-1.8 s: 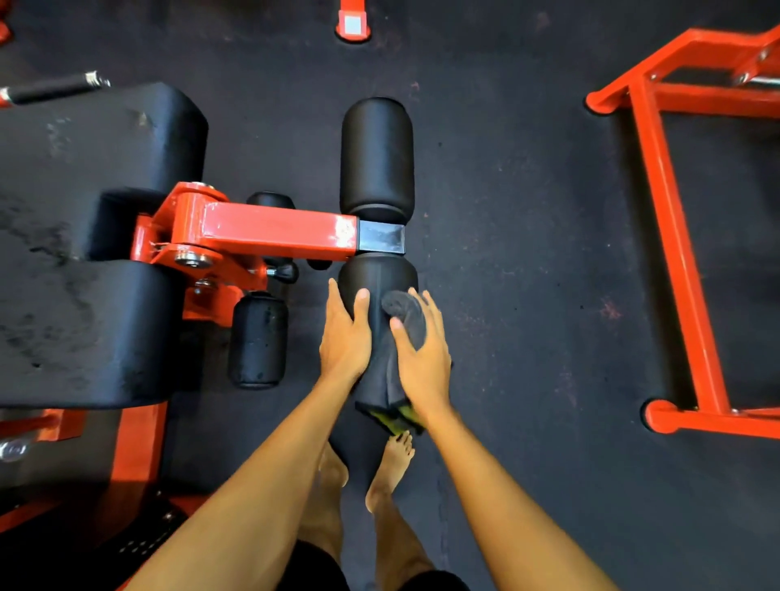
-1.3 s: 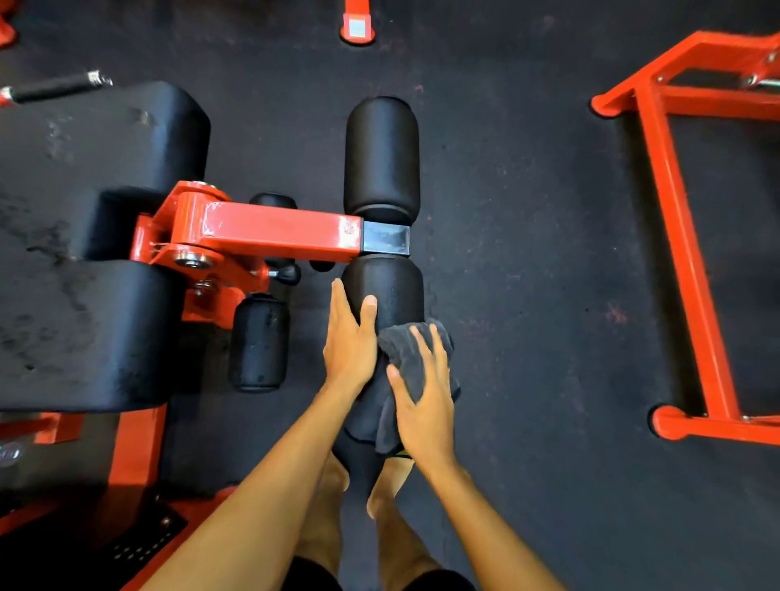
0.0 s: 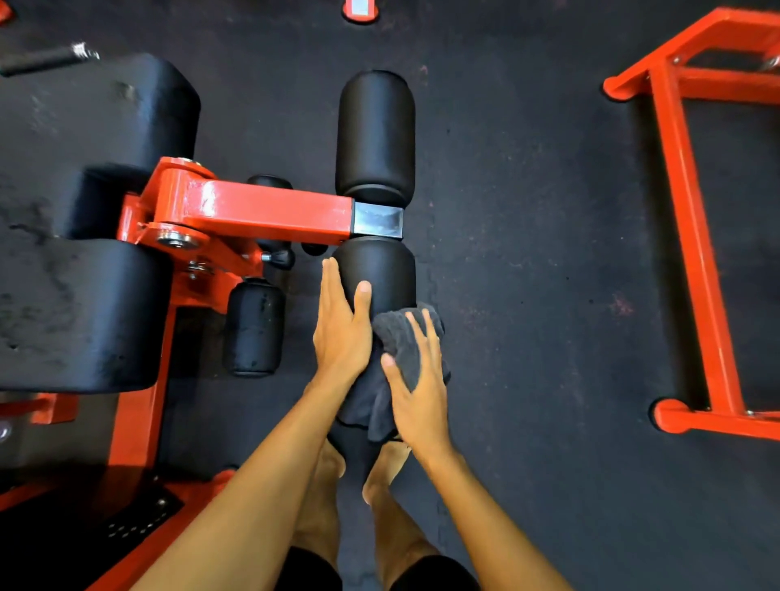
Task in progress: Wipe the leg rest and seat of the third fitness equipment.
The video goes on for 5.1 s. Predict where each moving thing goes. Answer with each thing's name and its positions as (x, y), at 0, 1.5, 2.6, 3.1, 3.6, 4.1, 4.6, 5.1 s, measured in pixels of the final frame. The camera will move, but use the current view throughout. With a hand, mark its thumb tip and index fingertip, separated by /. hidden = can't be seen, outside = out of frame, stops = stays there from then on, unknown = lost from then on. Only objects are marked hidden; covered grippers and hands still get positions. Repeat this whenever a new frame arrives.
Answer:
gray and lime-green cleaning cloth: (396, 369) (402, 343) (404, 369) (396, 297) (391, 323) (354, 444) (275, 440) (270, 366)
left hand: (360, 283)/(329, 257) (333, 273)/(328, 265) (346, 289)/(324, 272) (340, 290)/(322, 273) (339, 294)/(324, 279) (293, 389)/(307, 376) (222, 398)/(238, 390) (218, 334)/(227, 333)
right hand: (383, 351)/(406, 309) (399, 295)/(415, 269) (386, 348)/(402, 309) (362, 272)/(370, 235) (372, 323)/(416, 279) (355, 455)/(367, 409) (281, 443)/(290, 397) (278, 364)/(278, 329)

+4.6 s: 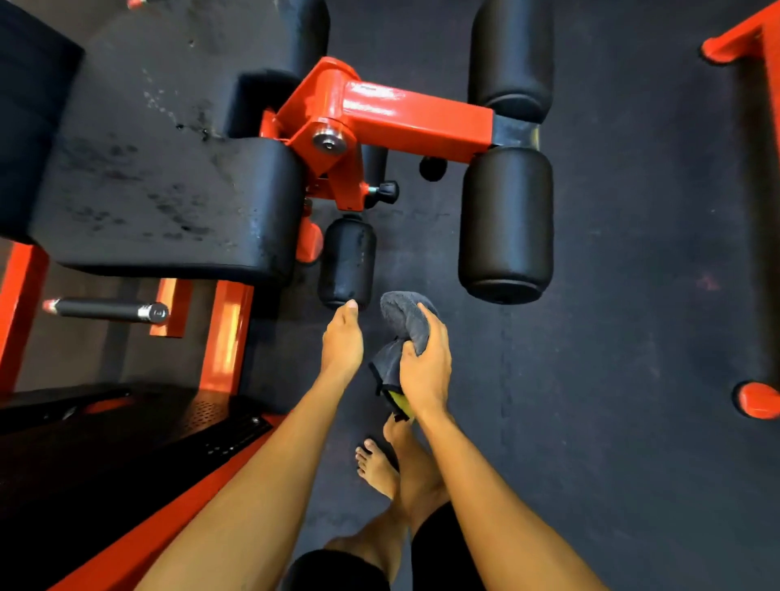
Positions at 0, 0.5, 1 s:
gray and lime-green cleaning cloth: (402, 344) (376, 291) (361, 258)
left hand: (351, 302)/(356, 303) (331, 256)/(334, 259) (328, 243)/(329, 247)
right hand: (408, 346)/(417, 305) (385, 288)/(384, 257) (337, 251)/(356, 226)

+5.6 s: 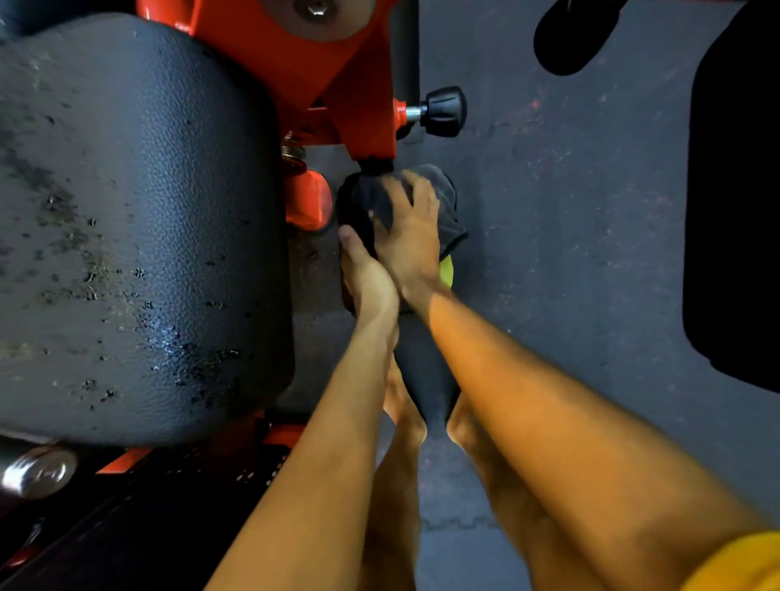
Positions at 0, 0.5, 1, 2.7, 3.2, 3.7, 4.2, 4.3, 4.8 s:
gray and lime-green cleaning cloth: (417, 225) (415, 244) (420, 264) (414, 248) (418, 293) (446, 351) (251, 389) (133, 325) (176, 241)
right hand: (375, 225)/(382, 191) (385, 237)/(394, 204) (382, 298)/(367, 250) (385, 256)/(395, 200) (410, 308)/(400, 267) (446, 340)/(442, 282) (238, 370)/(281, 201) outside/(119, 140) outside/(269, 93)

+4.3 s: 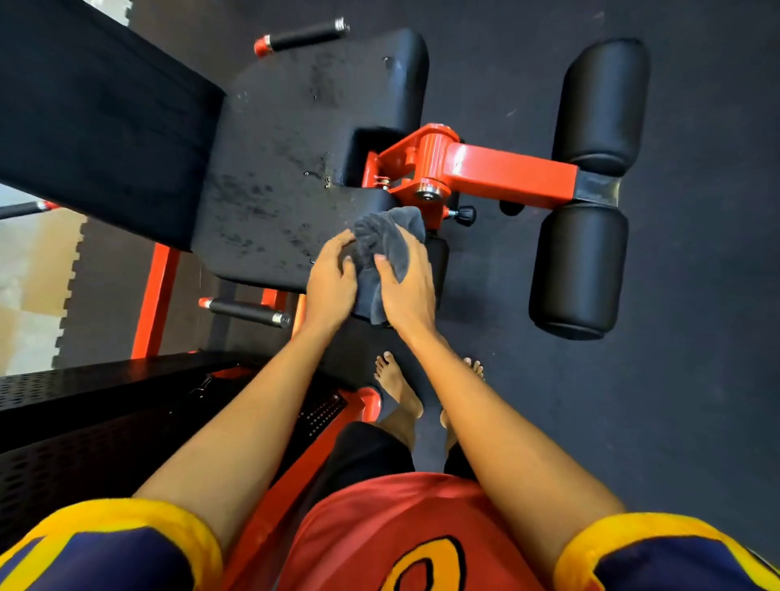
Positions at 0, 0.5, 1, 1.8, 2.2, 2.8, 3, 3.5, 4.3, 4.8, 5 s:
gray and lime-green cleaning cloth: (384, 258) (374, 246) (377, 239) (378, 261) (380, 240) (362, 234) (356, 239) (355, 230) (353, 216) (343, 260) (339, 259)
left hand: (345, 260)/(352, 238) (349, 229)/(343, 199) (342, 234)/(340, 202) (340, 233)/(344, 200) (340, 229)/(343, 199) (303, 245)/(300, 223) (305, 246)/(298, 222) (302, 231)/(299, 212) (292, 237)/(283, 214) (284, 250)/(277, 230) (284, 249)/(277, 229)
right hand: (379, 256)/(397, 228) (352, 218)/(406, 210) (353, 220)/(403, 205) (360, 244)/(404, 234) (366, 207)/(411, 208) (329, 251)/(333, 212) (335, 276)/(334, 235) (335, 260)/(337, 222) (321, 227)/(329, 180) (328, 300)/(306, 257) (324, 302)/(305, 255)

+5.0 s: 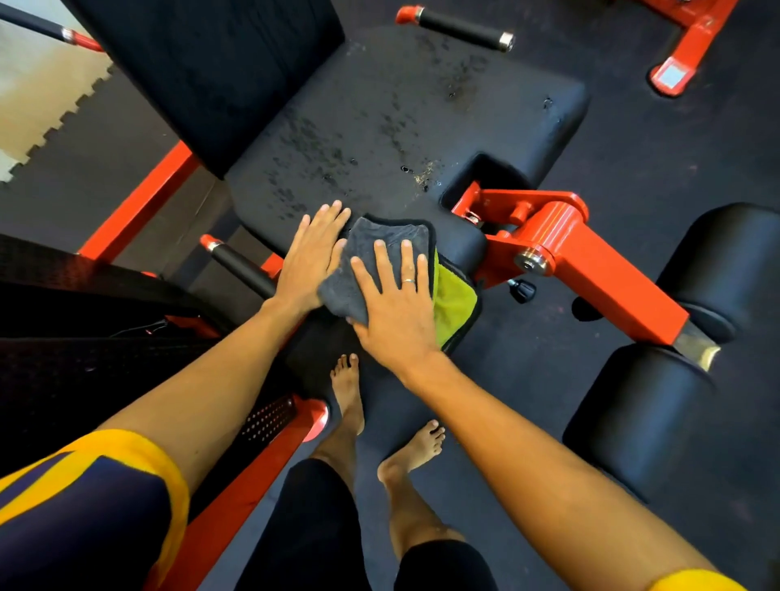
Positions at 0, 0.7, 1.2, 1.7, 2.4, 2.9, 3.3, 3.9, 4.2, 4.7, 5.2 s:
gray and lime-green cleaning cloth: (397, 280) (429, 232) (446, 196) (475, 155) (491, 156) (524, 145) (550, 117) (559, 131) (537, 130) (547, 97) (526, 99)
left hand: (342, 238)/(342, 211) (358, 212)/(365, 180) (397, 174)/(402, 139) (399, 174)/(407, 141) (424, 149)/(430, 117) (469, 111)/(476, 79) (468, 113)/(476, 80) (471, 112)/(477, 82) (472, 111)/(479, 81) (472, 115)/(476, 78) (444, 100)/(445, 73)
right hand: (355, 318)/(363, 258) (393, 226)/(413, 183) (428, 175)/(467, 141) (458, 141)/(484, 97) (465, 172)/(497, 115) (511, 136)/(561, 97) (555, 74)/(611, 70) (560, 82)/(600, 103) (516, 109)/(575, 79) (508, 97)/(531, 56) (486, 76)/(510, 46)

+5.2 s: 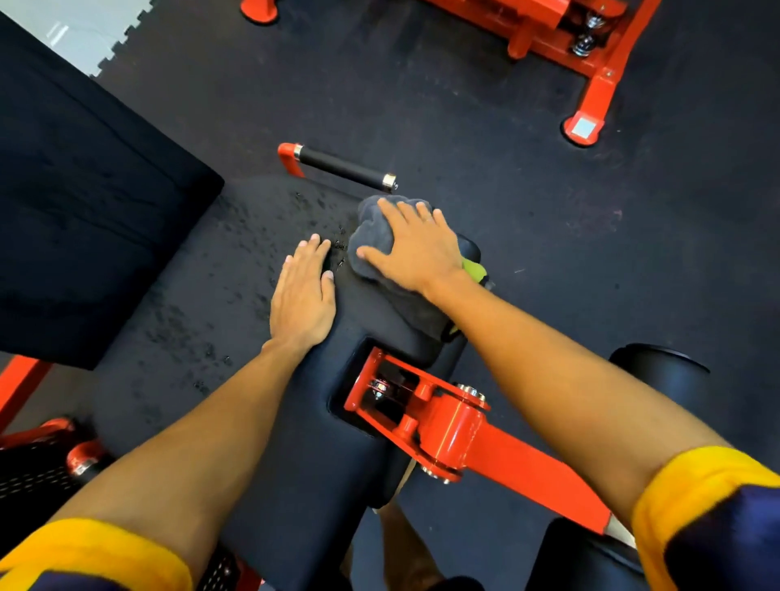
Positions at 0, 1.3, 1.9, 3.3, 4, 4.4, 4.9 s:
gray and lime-green cleaning cloth: (412, 260) (365, 222) (372, 239) (336, 280) (319, 237) (312, 243) (319, 213)
left hand: (323, 272)/(321, 240) (320, 272)/(317, 241) (312, 274)/(297, 239) (283, 311)/(271, 278) (255, 264)/(244, 238) (259, 268)/(242, 239) (253, 262)/(229, 239)
right hand: (362, 249)/(388, 203) (318, 214)/(339, 176) (321, 250)/(335, 202) (304, 272)/(315, 221) (285, 236)/(291, 187) (274, 258)/(269, 210) (286, 210)/(295, 162)

